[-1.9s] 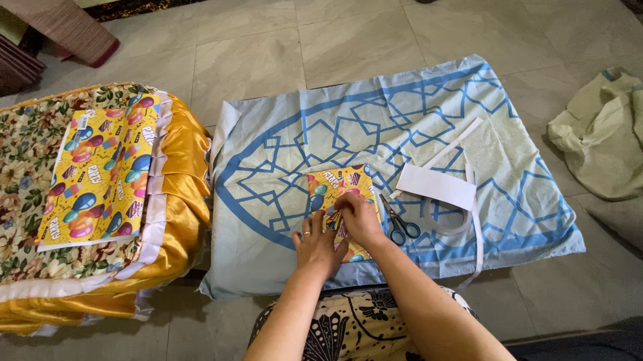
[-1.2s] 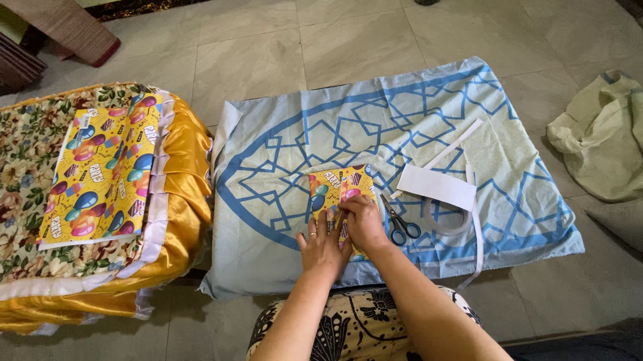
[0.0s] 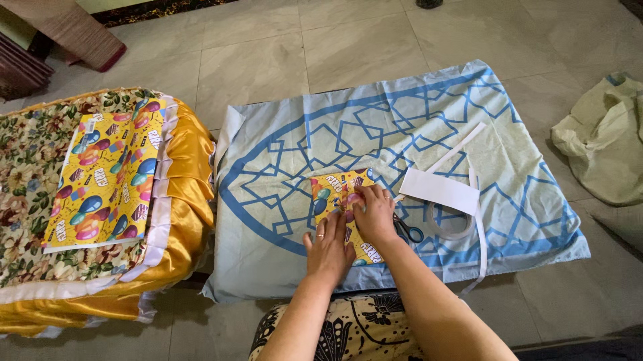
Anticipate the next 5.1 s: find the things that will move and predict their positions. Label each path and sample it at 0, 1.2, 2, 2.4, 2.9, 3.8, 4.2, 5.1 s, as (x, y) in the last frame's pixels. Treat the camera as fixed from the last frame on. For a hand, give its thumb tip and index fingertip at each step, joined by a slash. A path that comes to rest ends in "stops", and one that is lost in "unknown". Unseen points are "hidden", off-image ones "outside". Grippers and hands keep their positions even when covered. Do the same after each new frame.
folded yellow balloon-print gift package with pleats: (348, 216) (354, 215) stops
left hand: (349, 247)/(343, 213) (339, 262)/(344, 208) (348, 227)/(360, 205) (349, 233)/(357, 210) (350, 216)/(335, 204) (348, 213)/(341, 205) (349, 212)/(338, 202) (350, 208)/(341, 199)
right hand: (357, 206)/(358, 189) (374, 189)/(380, 169) (374, 207)/(368, 196) (367, 214)/(360, 206) (369, 219)/(359, 205) (376, 209)/(380, 183) (375, 208)/(380, 190) (370, 202)/(377, 196)

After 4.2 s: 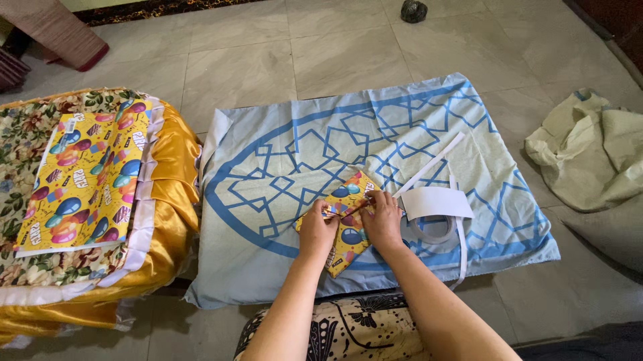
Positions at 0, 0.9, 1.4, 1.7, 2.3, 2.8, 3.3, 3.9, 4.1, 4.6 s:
left hand: (338, 216)/(328, 206) (339, 212)/(330, 203) (340, 216)/(344, 218) (342, 220)/(344, 216) (338, 216)/(343, 216) (343, 217)/(347, 218) (344, 217)/(349, 217) (345, 215)/(349, 215) (346, 214)/(350, 213) (345, 209)/(345, 206)
right hand: (363, 212)/(369, 195) (358, 207)/(365, 201) (361, 206)/(368, 196) (358, 207)/(366, 196) (358, 207)/(373, 192) (356, 212)/(365, 194) (357, 210)/(362, 195) (354, 211)/(362, 195) (353, 209)/(366, 196) (352, 208)/(349, 203)

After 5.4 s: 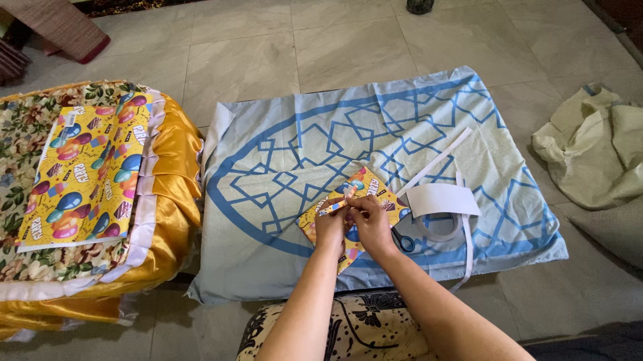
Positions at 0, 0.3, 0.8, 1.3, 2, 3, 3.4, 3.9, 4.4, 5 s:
left hand: (348, 205)/(345, 200) (341, 205)/(343, 202) (341, 211)/(347, 207) (348, 216)/(349, 211) (348, 213)/(343, 207) (349, 214)/(343, 208) (350, 214)/(342, 211) (349, 212)/(345, 210) (349, 215)/(347, 215) (348, 221)/(350, 218)
right hand: (352, 211)/(348, 202) (359, 206)/(354, 199) (357, 205)/(354, 204) (354, 208)/(358, 207) (356, 205)/(368, 201) (357, 206)/(365, 186) (353, 205)/(365, 187) (353, 208)/(366, 190) (355, 207)/(368, 186) (356, 206)/(370, 186)

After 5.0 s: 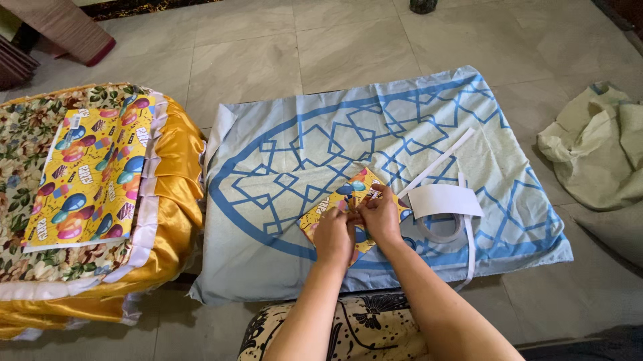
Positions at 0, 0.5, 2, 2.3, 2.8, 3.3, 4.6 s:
left hand: (351, 221)/(354, 218) (352, 232)/(353, 215) (359, 250)/(358, 218) stops
right hand: (359, 206)/(374, 186) (360, 206)/(370, 188) (370, 213)/(365, 207) (371, 215)/(365, 208) (369, 216)/(364, 210) (369, 218)/(362, 211) (352, 216)/(363, 203)

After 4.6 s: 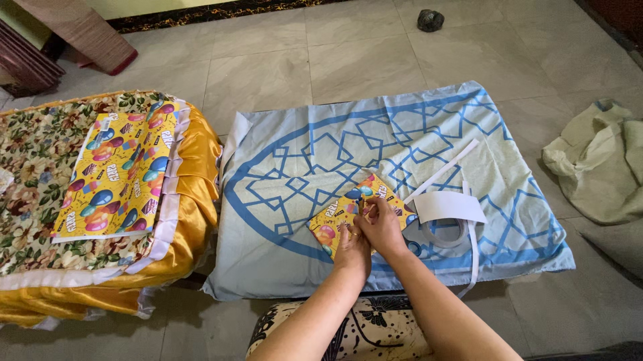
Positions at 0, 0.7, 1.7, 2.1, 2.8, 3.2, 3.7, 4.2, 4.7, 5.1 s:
left hand: (361, 253)/(364, 228) (360, 251)/(368, 225) (357, 250)/(360, 217) (360, 249)/(360, 217) (350, 242)/(360, 217) (356, 249)/(359, 219) (360, 251)/(360, 217) (360, 250)/(359, 217) (360, 248)/(360, 216) (371, 256)/(378, 227)
right hand: (358, 218)/(369, 205) (363, 210)/(369, 209) (378, 216)/(373, 213) (376, 218)/(369, 213) (374, 218)/(369, 214) (372, 219)/(369, 214) (371, 218)/(369, 215) (373, 218)/(369, 214) (375, 219)/(369, 215) (427, 211)/(426, 194)

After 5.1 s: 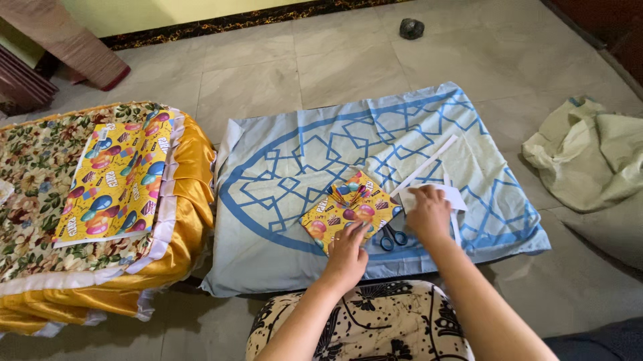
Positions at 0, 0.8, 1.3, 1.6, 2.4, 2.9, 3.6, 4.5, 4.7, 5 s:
white rectangular card: (433, 198) (349, 238) (345, 236) (349, 232) (345, 229) stops
left hand: (361, 252)/(367, 224) (349, 258)/(339, 229) (326, 248)/(327, 245) (325, 246)/(326, 243) (320, 246)/(313, 247) (321, 248)/(314, 250) (333, 249)/(331, 245) (332, 247)/(322, 248) stops
right hand: (413, 209)/(412, 193) (357, 249)/(354, 232) (372, 247)/(366, 240) (381, 242)/(379, 239) (379, 239)/(381, 237) (382, 235)/(385, 235) (380, 234)/(382, 233) (368, 239)/(371, 236) stops

